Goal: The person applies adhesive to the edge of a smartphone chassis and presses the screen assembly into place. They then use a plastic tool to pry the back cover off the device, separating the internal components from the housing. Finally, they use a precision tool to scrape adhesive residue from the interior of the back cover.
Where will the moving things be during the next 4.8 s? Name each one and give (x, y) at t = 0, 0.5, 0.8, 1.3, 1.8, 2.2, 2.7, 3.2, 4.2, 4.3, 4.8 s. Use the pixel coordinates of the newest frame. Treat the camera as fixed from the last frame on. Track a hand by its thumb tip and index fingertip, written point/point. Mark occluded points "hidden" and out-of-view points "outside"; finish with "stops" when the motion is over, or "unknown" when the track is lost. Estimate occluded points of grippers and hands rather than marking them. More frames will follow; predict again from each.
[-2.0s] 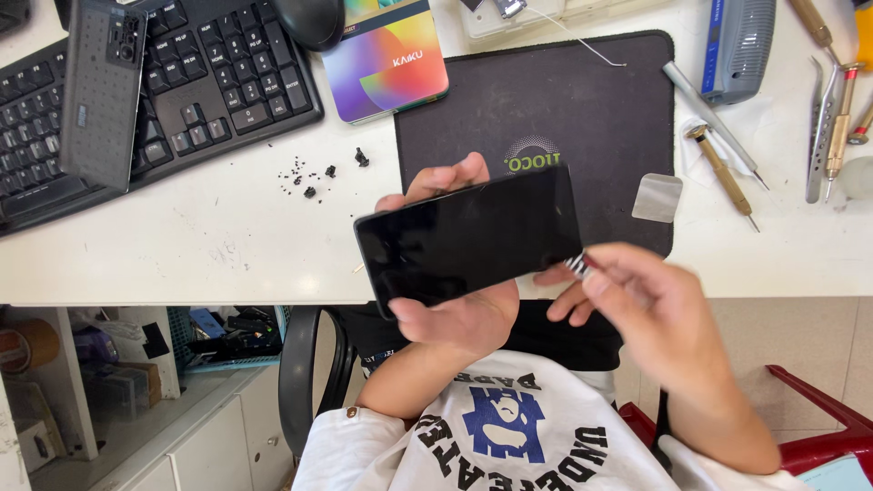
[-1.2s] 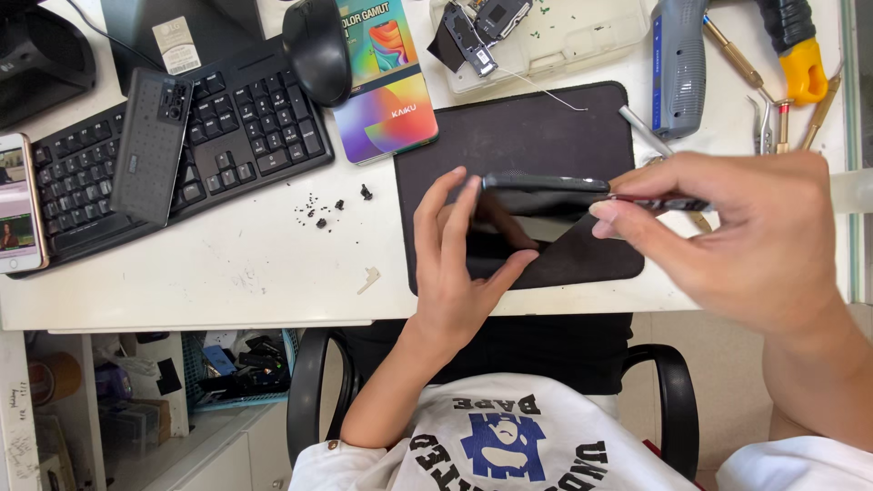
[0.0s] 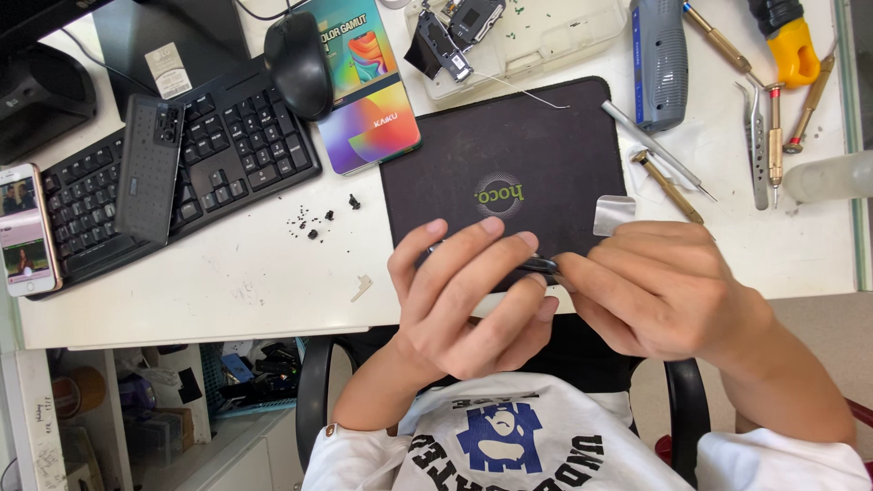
black smartphone chassis: (498, 262) (529, 257) (492, 256) (493, 250) (487, 246) (454, 269) (430, 286) (531, 248) (627, 196) (630, 203) (648, 232)
copper-backed phone screen panel: hidden hidden hidden hidden hidden hidden (366, 334) (455, 272) (416, 280) (414, 290) (374, 323)
thin pale-blue plastic pry strip: hidden hidden hidden hidden hidden (587, 199) (562, 188) stops
left hand: (544, 289)/(530, 283) (552, 254)/(526, 260) (546, 263)/(519, 277) (543, 259)/(509, 281) (538, 255)/(496, 290) (485, 316)/(422, 325) (427, 355)/(331, 295) (520, 316)/(424, 218) (398, 343)/(303, 249) (385, 347)/(299, 257) (304, 357)/(279, 264)
right hand: (571, 274)/(568, 259) (567, 279)/(563, 255) (556, 277)/(553, 256) (546, 278)/(542, 260) (577, 248)/(581, 245) (579, 221)/(578, 177) (500, 310)/(479, 220) (514, 293)/(472, 209) (553, 292)/(527, 187) (565, 304)/(539, 190) (582, 326)/(561, 206)

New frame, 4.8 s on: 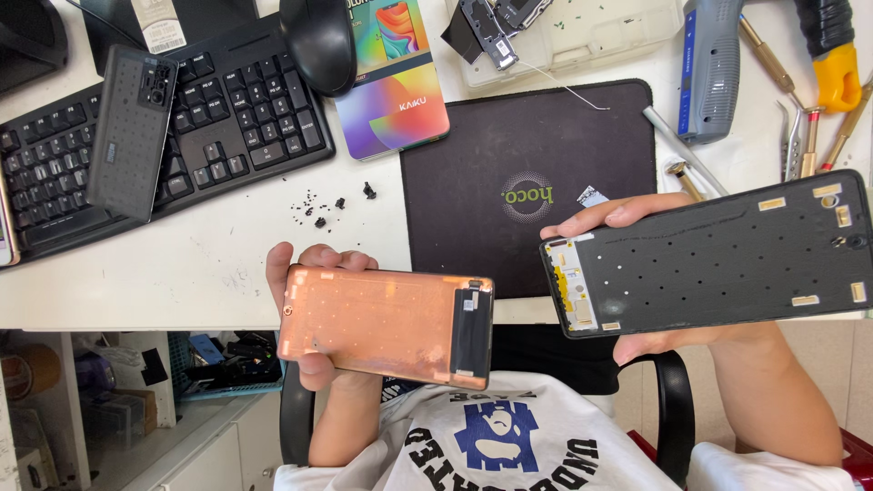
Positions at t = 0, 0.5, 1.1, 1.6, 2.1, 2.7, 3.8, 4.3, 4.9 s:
black smartphone chassis: (709, 262) (700, 279) (691, 276) (676, 270) (642, 261) (646, 250) (626, 246) (651, 237) (552, 259)
copper-backed phone screen panel: (387, 326) (370, 330) (378, 295) (361, 261) (275, 216) (308, 212) (331, 209) (65, 158) (91, 133)
left hand: (312, 361)/(285, 254) (283, 348)/(291, 246) (294, 254)/(326, 187) (344, 191)/(369, 169) (280, 178)/(288, 142) (318, 170)/(331, 129) (335, 167)/(350, 125) (22, 100)/(22, 124) (383, 315)/(396, 256)
right hand: (621, 351)/(612, 223) (622, 372)/(612, 243) (613, 366)/(610, 237) (632, 364)/(597, 248) (637, 319)/(590, 232) (632, 316)/(590, 225) (628, 326)/(571, 230) (620, 285)/(578, 211) (543, 304)/(513, 236)

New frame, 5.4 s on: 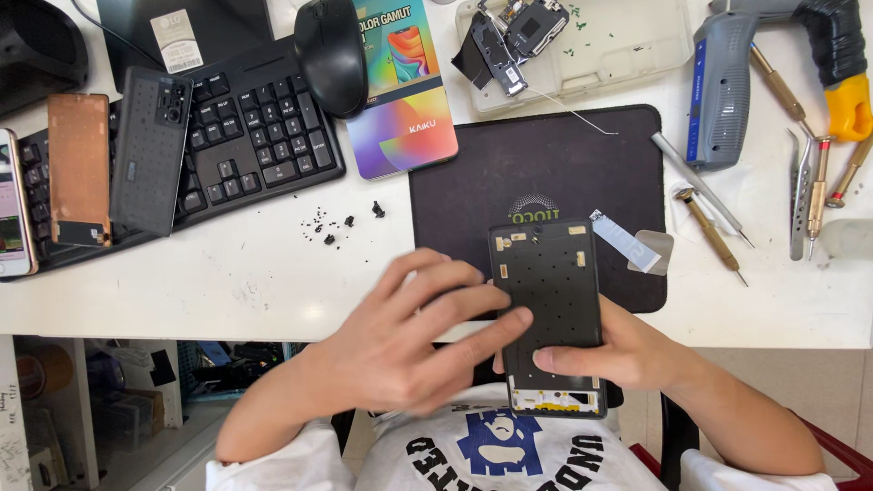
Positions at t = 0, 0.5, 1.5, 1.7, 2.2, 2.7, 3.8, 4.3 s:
black smartphone chassis: (548, 316) (550, 336) (556, 334) (535, 347) (517, 345) (517, 337) (506, 304) (507, 308)
curved metal tweezers: (798, 195) (798, 195) (798, 195) (798, 195) (798, 195) (776, 171) (551, 202) (558, 211)
left hand: (480, 347)/(517, 307) (524, 283)/(534, 257) (437, 349)/(445, 317) (501, 373)/(531, 319) (492, 338)/(515, 317) (485, 329)/(509, 304) (483, 317)/(504, 286) (489, 317)/(507, 287)
right hand: (547, 360)/(519, 308) (543, 380)/(512, 343) (547, 383)/(506, 308) (540, 379)/(511, 311) (690, 267)/(697, 240) (766, 185)/(782, 176) (571, 252)/(541, 218) (572, 257)/(544, 230)

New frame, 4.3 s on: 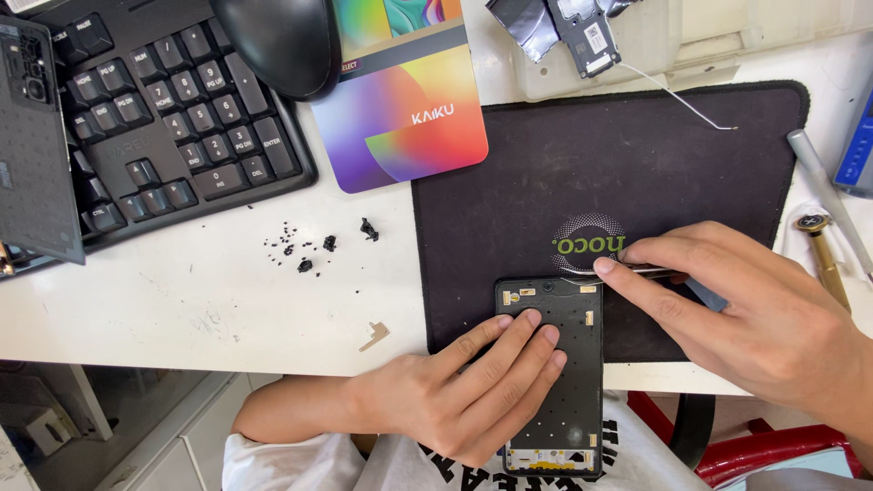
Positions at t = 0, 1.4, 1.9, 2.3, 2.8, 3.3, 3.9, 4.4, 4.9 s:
curved metal tweezers: (648, 270) (643, 274) (628, 275) (614, 278) (632, 279) (629, 272) (629, 275) (631, 277) (616, 280)
right hand: (641, 295)/(610, 262) (646, 298)/(607, 255) (640, 317)/(599, 254) (629, 310)/(579, 263) (625, 293)/(596, 268) (621, 290)/(597, 264) (619, 292)/(595, 264) (624, 291)/(596, 264) (608, 296)/(579, 268)

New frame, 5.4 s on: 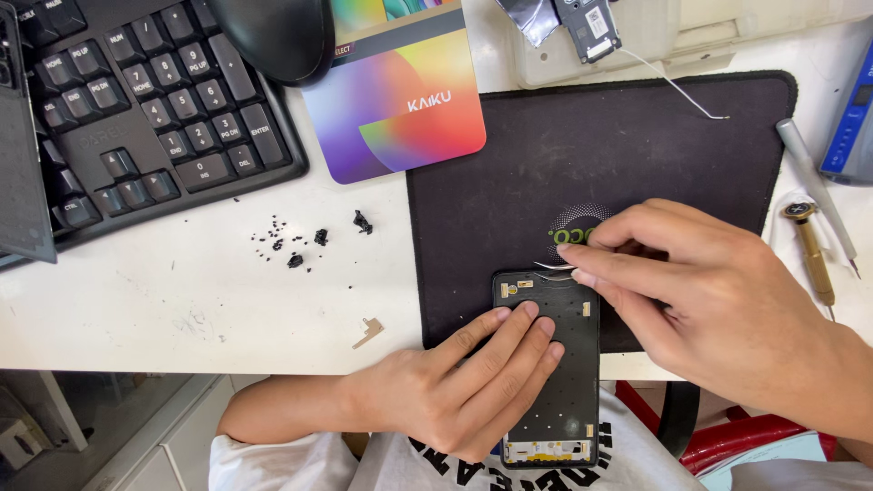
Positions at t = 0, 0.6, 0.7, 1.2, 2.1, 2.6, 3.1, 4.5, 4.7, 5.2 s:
curved metal tweezers: (611, 263) (632, 262) (613, 263) (685, 275) (771, 271) stops
silver precision craft knife: (817, 191) (817, 191) (817, 191) (817, 191) (817, 191) (811, 181) outside (672, 380) stops
right hand: (606, 287)/(575, 255) (609, 286)/(582, 253) (596, 290)/(570, 252) (659, 282)/(651, 250) (770, 272)/(789, 254) (834, 227)/(851, 207) (830, 243)/(842, 226) (607, 325)/(631, 304) stops

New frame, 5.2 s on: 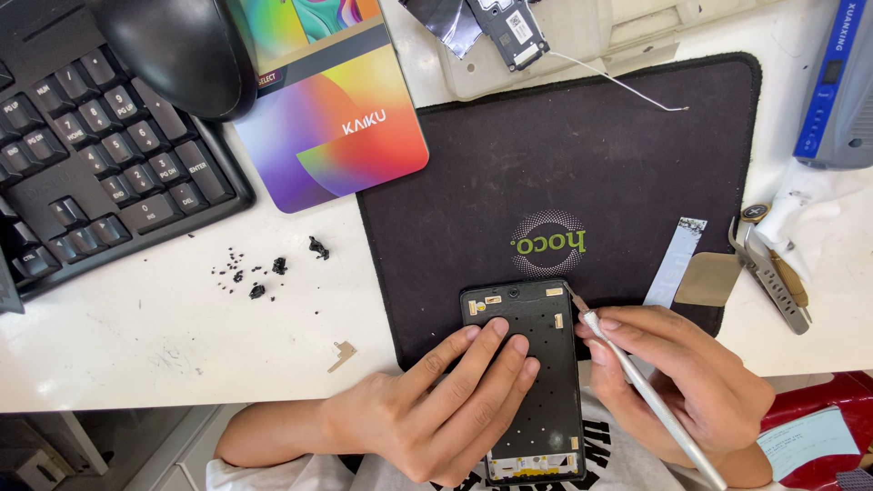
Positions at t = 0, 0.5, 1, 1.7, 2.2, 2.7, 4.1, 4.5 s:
silver precision craft knife: (651, 394) (687, 378) (703, 358) (702, 353) (698, 353) (692, 352) (642, 360) (640, 361)
left hand: (482, 399)/(522, 355) (485, 399)/(521, 355) (482, 405)/(521, 355) (481, 420)/(520, 357) (480, 413)/(515, 358) (478, 401)/(513, 356) (488, 398)/(520, 360) (488, 397)/(519, 359)
right hand: (589, 338)/(612, 317) (607, 327)/(611, 300) (616, 312)/(613, 289) (614, 314)/(614, 285) (608, 310)/(610, 286) (606, 313)/(608, 286) (558, 328)/(564, 292) (555, 328)/(557, 292)

